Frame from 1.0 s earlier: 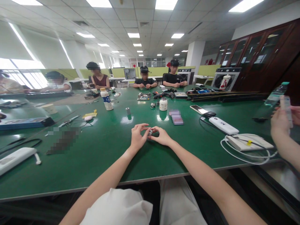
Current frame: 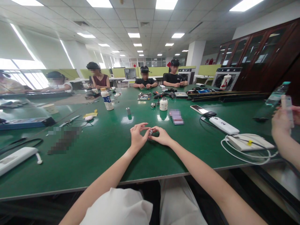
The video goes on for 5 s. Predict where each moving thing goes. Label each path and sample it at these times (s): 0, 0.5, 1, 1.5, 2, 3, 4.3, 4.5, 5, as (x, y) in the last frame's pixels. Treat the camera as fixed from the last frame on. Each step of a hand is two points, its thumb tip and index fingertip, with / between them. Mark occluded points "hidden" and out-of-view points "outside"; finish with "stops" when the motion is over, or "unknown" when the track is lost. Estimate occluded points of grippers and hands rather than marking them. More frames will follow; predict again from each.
left hand: (149, 129)/(147, 125) (145, 134)/(145, 131) (148, 129)/(147, 125) (147, 127)/(144, 125) (147, 129)/(146, 127) (145, 134)/(145, 130) (146, 128)/(144, 124) (145, 132)/(144, 128) (147, 128)/(146, 125)

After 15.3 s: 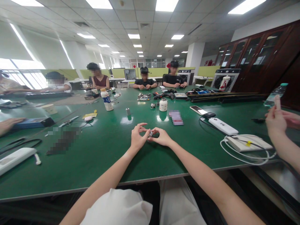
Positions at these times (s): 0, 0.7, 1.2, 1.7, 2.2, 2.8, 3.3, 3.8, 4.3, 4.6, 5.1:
left hand: (150, 130)/(147, 125) (150, 131)/(147, 127) (150, 131)/(147, 126) (144, 129)/(146, 138) (149, 128)/(149, 130) (151, 131)/(148, 128) stops

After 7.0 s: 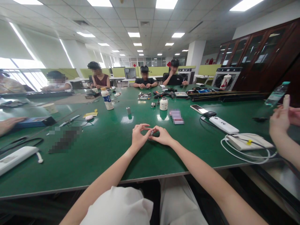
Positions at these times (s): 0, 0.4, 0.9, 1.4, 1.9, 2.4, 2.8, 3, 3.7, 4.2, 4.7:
left hand: (151, 130)/(149, 126) (151, 131)/(150, 126) (151, 130)/(150, 125) (151, 130)/(149, 126) (146, 134)/(145, 129) (150, 129)/(148, 125) (151, 130)/(150, 127) (150, 130)/(149, 126) (150, 129)/(148, 124) (146, 133)/(145, 128) (152, 130)/(151, 126)

